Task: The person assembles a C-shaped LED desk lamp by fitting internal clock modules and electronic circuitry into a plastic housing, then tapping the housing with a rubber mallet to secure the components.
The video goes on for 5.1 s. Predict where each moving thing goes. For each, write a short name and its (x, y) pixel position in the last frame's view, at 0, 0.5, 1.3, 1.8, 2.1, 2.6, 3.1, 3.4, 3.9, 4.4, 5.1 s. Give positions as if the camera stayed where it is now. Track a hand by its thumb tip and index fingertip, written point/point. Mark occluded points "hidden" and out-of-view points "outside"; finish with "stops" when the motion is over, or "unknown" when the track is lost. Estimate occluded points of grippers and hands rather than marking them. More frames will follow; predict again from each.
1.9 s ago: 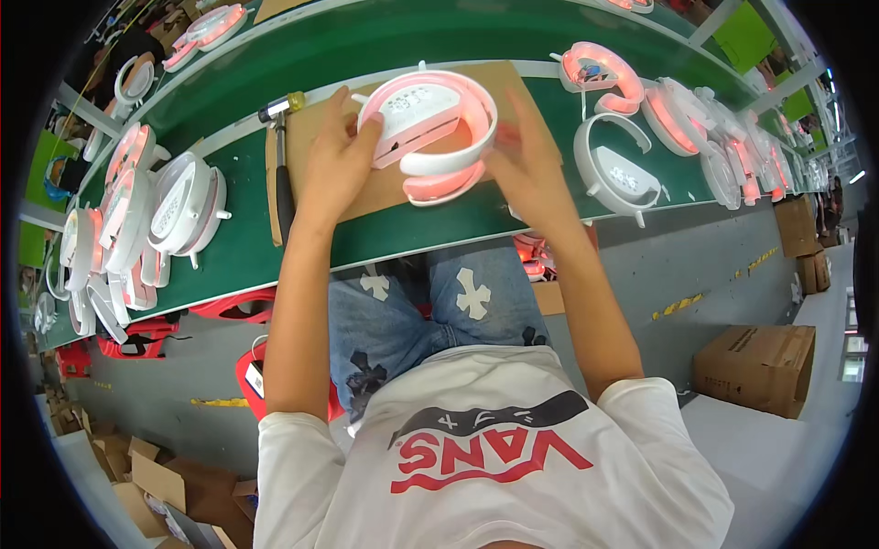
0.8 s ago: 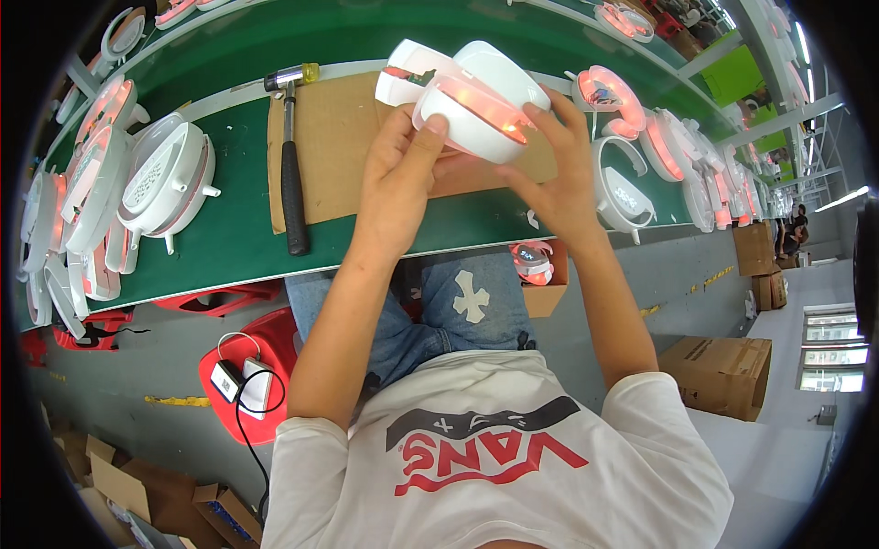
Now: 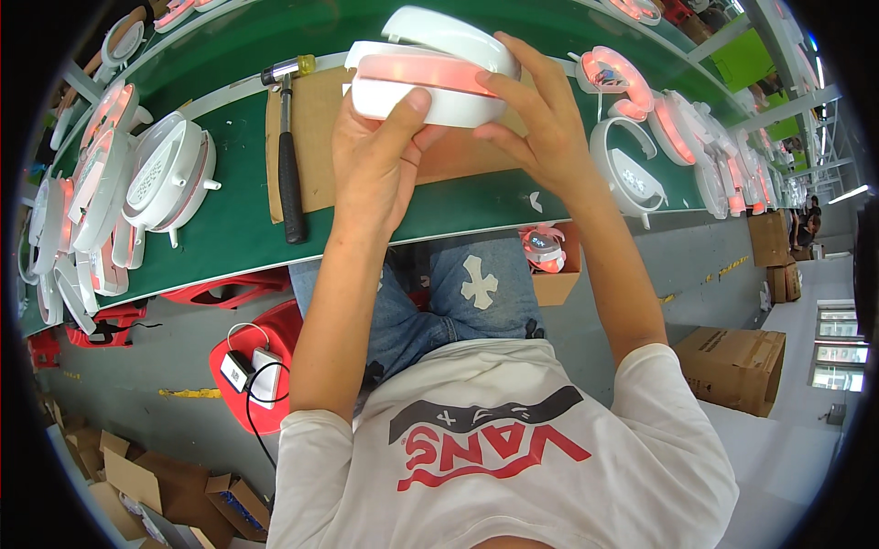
white and pink C-shaped lamp: (433, 71) (426, 67) (426, 62) (426, 73) (458, 98) (428, 176) (484, 222) (557, 311) (565, 257) hidden hidden
left hand: (408, 79)/(408, 53) (404, 59)/(406, 45) (482, 101)/(453, 50) (471, 107)/(442, 49) (420, 137)/(423, 118) (358, 212)/(383, 182) (453, 267)/(435, 189) (496, 297)/(476, 212) (421, 149)/(420, 138) (419, 194)/(426, 173) (596, 48)/(567, 35)
right hand: (479, 129)/(477, 75) (491, 111)/(499, 59) (479, 122)/(494, 62) (478, 132)/(486, 58) (510, 171)/(547, 88) (480, 265)/(447, 252) (547, 259)/(544, 217) (606, 335)/(589, 286) (579, 273)/(575, 271) (586, 254)/(589, 249) (615, 218)/(642, 174)

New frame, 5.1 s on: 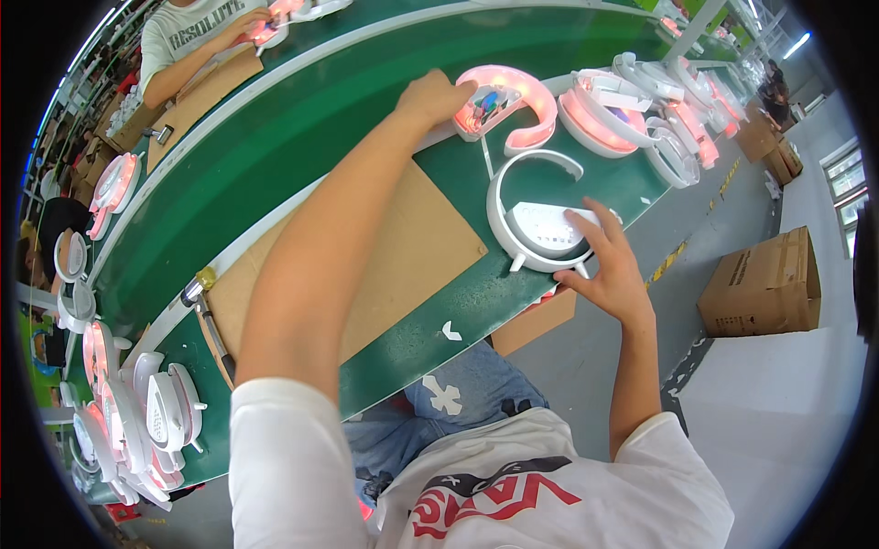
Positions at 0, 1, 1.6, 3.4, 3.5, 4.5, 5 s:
glowing pink C-shaped lamp body: (504, 106) (365, 326) (365, 287) (371, 309) (372, 307) (387, 301) (390, 297)
white lamp cover with clock display: (545, 217) (285, 248) (435, 199) (400, 184) (386, 189) (361, 192) (361, 192)
left hand: (474, 77)/(442, 75) (374, 367)/(352, 360) (350, 308)/(329, 287) (344, 342)/(326, 310) (342, 340)/(327, 308) (352, 322)/(350, 313) (348, 312)/(343, 304)
right hand: (564, 274)/(577, 212) (348, 270)/(319, 203) (445, 215)/(455, 160) (378, 160)/(358, 155) (371, 180)/(356, 176) (384, 287)/(381, 287) (368, 318)/(375, 307)

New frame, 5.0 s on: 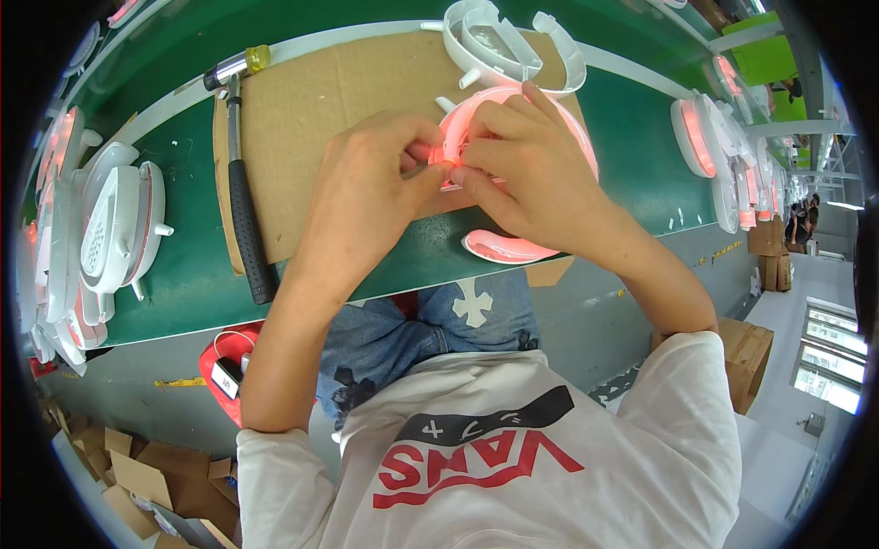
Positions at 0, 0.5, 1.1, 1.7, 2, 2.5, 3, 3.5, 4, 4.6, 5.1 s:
glowing pink C-shaped lamp body: (511, 167) (514, 172) (511, 173) (513, 173) (515, 173) (518, 171) (529, 175) (537, 198) (503, 193) (490, 154) (485, 153)
white lamp cover with clock display: (505, 49) (505, 49) (505, 49) (505, 49) (505, 49) (505, 49) (511, 51) (651, 100) (659, 169) (523, 103) (533, 69)
left hand: (437, 164)/(433, 153) (443, 190)/(446, 173) (443, 198)/(451, 175) (433, 192)/(444, 168) (433, 187)/(440, 169) (452, 189)/(448, 168) (453, 150)/(448, 118) (495, 135)/(483, 78) (465, 142)/(438, 127) (429, 143)/(426, 116) (432, 134)/(426, 118)
right hand: (465, 180)/(474, 171) (489, 188)/(488, 178) (484, 200)/(482, 183) (499, 193)/(478, 182) (498, 202)/(484, 183) (486, 204)/(491, 175) (596, 97)/(585, 80) (618, 82)/(618, 43) (624, 42)/(618, 75) (623, 112)/(589, 114) (620, 110)/(584, 108)

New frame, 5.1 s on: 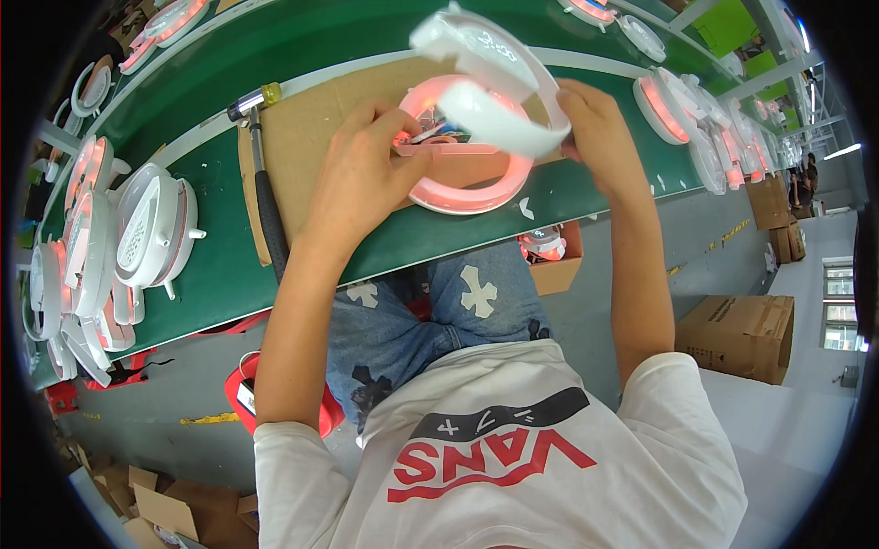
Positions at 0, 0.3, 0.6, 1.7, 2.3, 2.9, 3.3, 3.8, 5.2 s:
glowing pink C-shaped lamp body: (463, 148) (466, 149) (467, 148) (480, 155) (490, 158) (507, 160) (507, 160) (507, 160) (507, 169)
white lamp cover with clock display: (490, 75) (483, 51) (505, 106) (479, 131) (489, 134) (496, 138) (496, 138) (496, 138) (502, 145)
white and pink C-shaped lamp: hidden hidden hidden hidden (286, 125) (286, 125) (290, 120) (287, 120) (601, 116)
left hand: (417, 138)/(410, 127) (407, 132)/(404, 121) (411, 143)/(414, 126) (450, 134)/(424, 91) (434, 109)/(427, 109) (432, 145)/(416, 124) (245, 141)/(214, 139) (243, 143)/(220, 132) (458, 193)/(473, 123)
right hand: (567, 91)/(540, 99) (545, 54)/(514, 53) (580, 109)/(562, 103) (556, 128)/(555, 126) (552, 111)/(537, 113) (554, 70)/(544, 36) (338, 73)/(338, 51) (331, 83)/(334, 76) (620, 80)/(596, 53)

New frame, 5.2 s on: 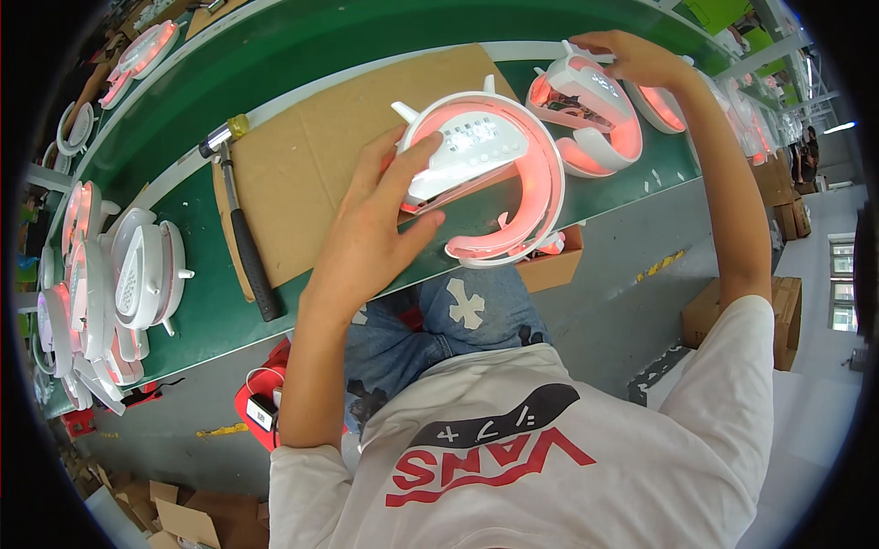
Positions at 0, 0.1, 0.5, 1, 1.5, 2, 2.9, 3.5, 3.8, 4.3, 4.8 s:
glowing pink C-shaped lamp body: (483, 181) (490, 179) (472, 173) (470, 172) (462, 179) (466, 186) (480, 188) (509, 205) (502, 215) (438, 145) (437, 132)
white lamp cover with clock display: (475, 158) (481, 156) (460, 148) (459, 148) (448, 154) (456, 161) (466, 164) (520, 196) (517, 212) (435, 110) (440, 107)
left hand: (432, 214)/(439, 139) (432, 208)/(438, 138) (424, 189)/(426, 134) (416, 186)/(416, 127) (419, 192)/(405, 132) (416, 204)/(412, 134) (430, 199)/(416, 141) (489, 255)/(411, 147) (480, 262)/(415, 161) (344, 158)/(346, 118) (358, 115)/(352, 81)
right hand: (607, 70)/(580, 42) (609, 62)/(581, 37) (497, 160)/(488, 109) (490, 161)/(487, 102) (474, 167)/(483, 112) (470, 182)/(495, 114) (482, 180)/(465, 117) (558, 168)/(553, 111) (573, 190)/(526, 136) (515, 116)/(468, 115) (516, 117)/(471, 78)

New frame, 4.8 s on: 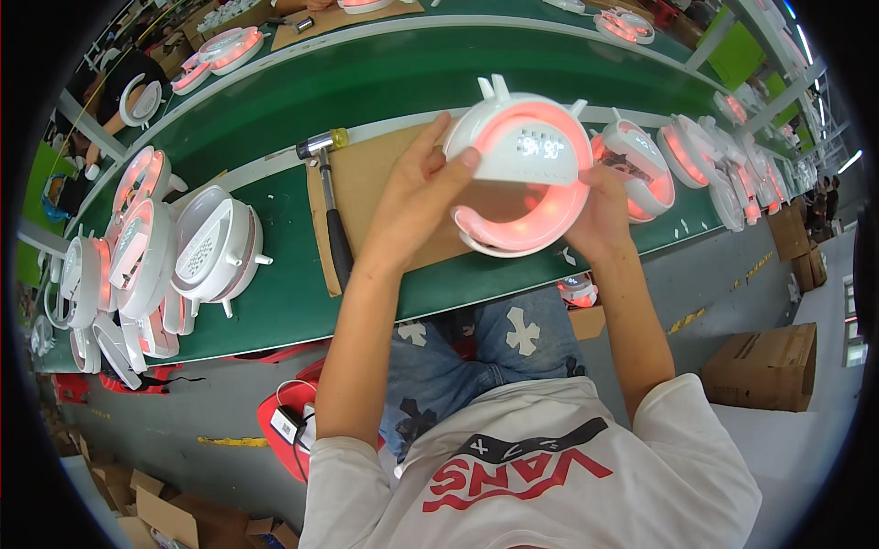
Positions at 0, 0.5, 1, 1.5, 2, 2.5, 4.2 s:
glowing pink C-shaped lamp body: (519, 176) (522, 190) (527, 195) (492, 128) (501, 147) (495, 154) (530, 239)
white lamp cover with clock display: (525, 155) (526, 164) (523, 170) (495, 106) (500, 124) (493, 127) (541, 218)
left hand: (477, 147)/(459, 121) (503, 193)/(470, 126) (494, 183)/(464, 150) (423, 121)/(446, 115) (472, 130)/(449, 102) (485, 145)/(442, 105) (535, 234)/(507, 143)
right hand: (585, 168)/(548, 134) (574, 162)/(548, 139) (572, 175)/(554, 139) (550, 112)/(544, 102) (558, 131)/(538, 123) (556, 136)/(537, 121) (575, 196)/(550, 167)

